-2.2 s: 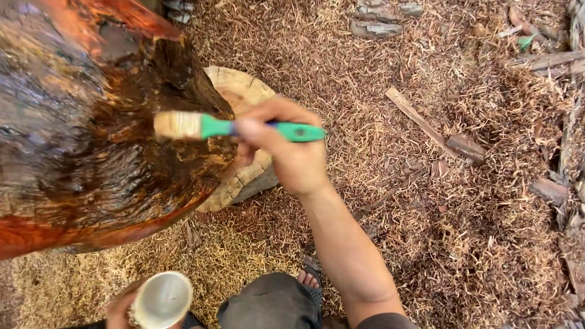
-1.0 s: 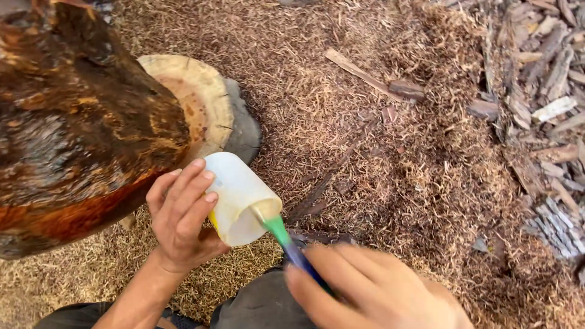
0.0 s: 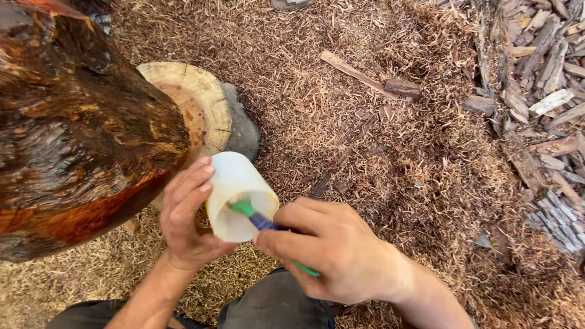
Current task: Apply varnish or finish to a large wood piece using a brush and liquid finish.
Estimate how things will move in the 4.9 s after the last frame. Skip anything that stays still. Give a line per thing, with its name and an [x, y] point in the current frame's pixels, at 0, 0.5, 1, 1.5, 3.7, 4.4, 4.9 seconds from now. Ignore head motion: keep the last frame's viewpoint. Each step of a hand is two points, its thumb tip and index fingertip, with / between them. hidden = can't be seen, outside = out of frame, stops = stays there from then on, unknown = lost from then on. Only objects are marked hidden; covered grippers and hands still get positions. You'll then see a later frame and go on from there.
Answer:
green and blue handled paintbrush: [261, 222] [193, 127] [161, 60] [162, 49] hidden hidden hidden
small white plastic cup with yellow label: [240, 196] [229, 238] [225, 250] [228, 250] hidden hidden hidden
left hand: [262, 221]/[212, 190] [236, 258]/[208, 227] [231, 271]/[204, 238] [230, 272]/[205, 238] unknown
right hand: [287, 260]/[268, 244] [236, 117]/[231, 116] [207, 59]/[200, 60] [204, 54]/[200, 55] unknown

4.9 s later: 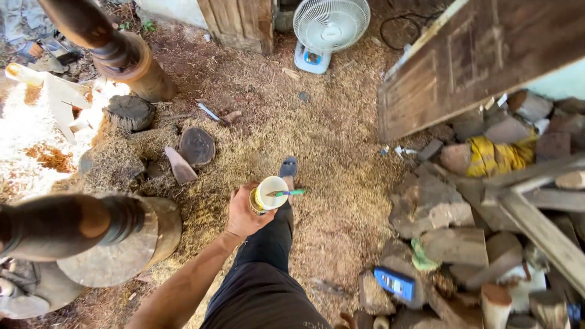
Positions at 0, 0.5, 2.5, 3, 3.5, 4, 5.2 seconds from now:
green and blue handled paintbrush: [286, 193] [361, 71] outside outside outside outside outside
small white plastic cup with yellow label: [269, 195] [346, 60] outside outside outside outside [320, 8]
white electric table fan: [327, 29] [327, 29] outside outside outside outside outside
left hand: [274, 208]/[259, 184] [341, 79]/[334, 50] outside outside outside outside outside

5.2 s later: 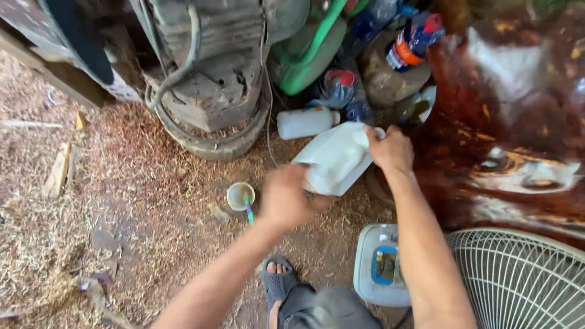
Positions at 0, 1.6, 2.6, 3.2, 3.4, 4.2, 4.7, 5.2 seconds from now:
green and blue handled paintbrush: [249, 208] [249, 208] [249, 208] [249, 208] [262, 196] [260, 184] [262, 183] [254, 184]
large white plastic jug: [335, 159] [119, 245] [134, 224] [163, 223] [169, 221] [164, 220] [161, 222] [158, 225]
white jug screw cap: [373, 135] [181, 190] hidden hidden hidden hidden hidden hidden
left hand: [321, 199]/[304, 164] [124, 233]/[113, 229] [152, 225]/[140, 213] [195, 211]/[192, 208] [215, 203]/[211, 201] [229, 197]/[218, 210] [220, 203]/[214, 212] [218, 206]/[213, 210]
right hand: [368, 129]/[386, 139] [149, 183]/[150, 138] [252, 19]/outside [255, 228]/[269, 205] [255, 206]/[257, 196] [258, 189]/[255, 184] [257, 188]/[254, 183] [250, 190]/[246, 186]

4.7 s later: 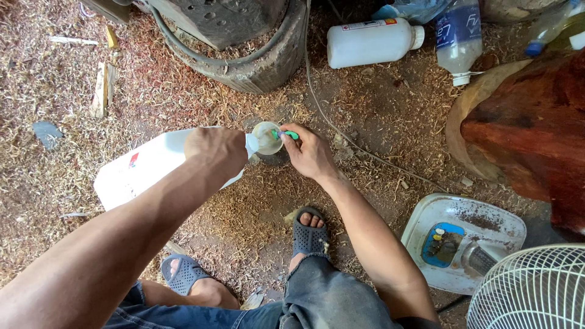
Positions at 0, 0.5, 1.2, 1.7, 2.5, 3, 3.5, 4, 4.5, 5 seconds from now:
green and blue handled paintbrush: [283, 134] [272, 134] [277, 135] [273, 131] [263, 145] [264, 138] [268, 156] [284, 143] [285, 142] [308, 123]
large white plastic jug: [166, 167] [163, 169] [178, 161] [149, 161] [142, 162] stops
white jug screw cap: hidden hidden hidden hidden hidden hidden hidden outside [98, 119] [125, 140]
left hand: [232, 153]/[225, 163] [230, 156]/[225, 160] [194, 140]/[188, 143] [140, 167]/[127, 171] [147, 167]/[135, 169] [148, 168]/[137, 169] outside unknown
right hand: [284, 138]/[283, 131] [275, 140]/[271, 134] [277, 139]/[274, 135] [286, 129]/[285, 127] [276, 146]/[275, 141] [274, 143]/[273, 140] [275, 153]/[273, 151] [286, 140]/[286, 133] [289, 138]/[286, 132] [311, 118]/[310, 113]

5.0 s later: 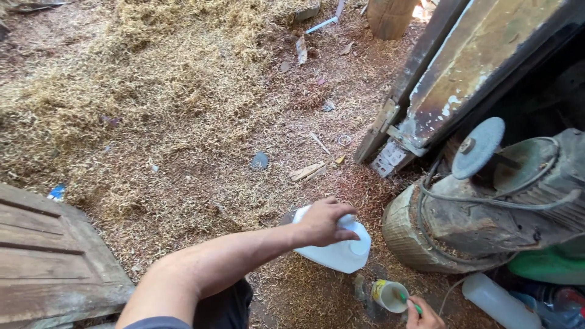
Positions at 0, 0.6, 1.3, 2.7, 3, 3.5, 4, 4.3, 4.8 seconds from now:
green and blue handled paintbrush: [409, 302] [405, 301] [410, 297] [399, 294] [403, 295] [397, 296] [401, 306] outside outside
white jug screw cap: [346, 220] [367, 235] hidden [355, 237] [357, 244] [356, 241] stops
left hand: [357, 242]/[354, 215] [366, 248]/[374, 231] [355, 256]/[358, 245] [352, 249]/[352, 233] [357, 255]/[363, 232] [353, 250]/[348, 232] [351, 256]/[360, 221] [339, 235]/[343, 200] [325, 229]/[331, 196]
right hand: [410, 301]/[410, 296] [403, 295]/[404, 293] [404, 293]/[406, 289] [399, 295]/[398, 291] [403, 297]/[401, 293] [393, 296]/[392, 293] [406, 315]/[403, 312] outside outside

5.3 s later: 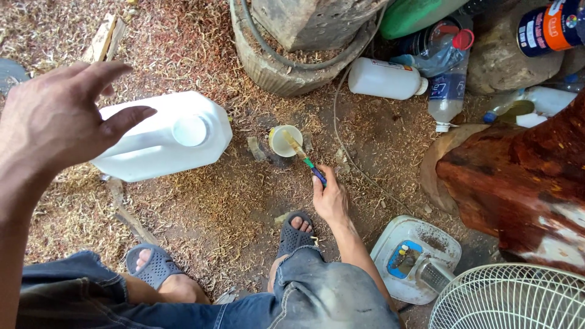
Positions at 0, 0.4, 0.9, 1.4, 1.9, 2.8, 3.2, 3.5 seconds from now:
green and blue handled paintbrush: [307, 161] [340, 185] [348, 185] [354, 191] [319, 171] [310, 173] [345, 206] [310, 171]
left hand: [144, 122]/[117, 69] [126, 107]/[96, 56] [120, 106]/[87, 64] [115, 105]/[83, 58] [113, 108]/[78, 62] [109, 109]/[77, 59] [104, 108]/[71, 59] [102, 104]/[70, 51]
right hand: [318, 179]/[321, 169] [334, 191]/[334, 184] [346, 195]/[345, 188] [353, 201]/[356, 186] [330, 190]/[328, 189] [324, 197]/[324, 189] [337, 207]/[340, 196] [318, 200]/[319, 191]

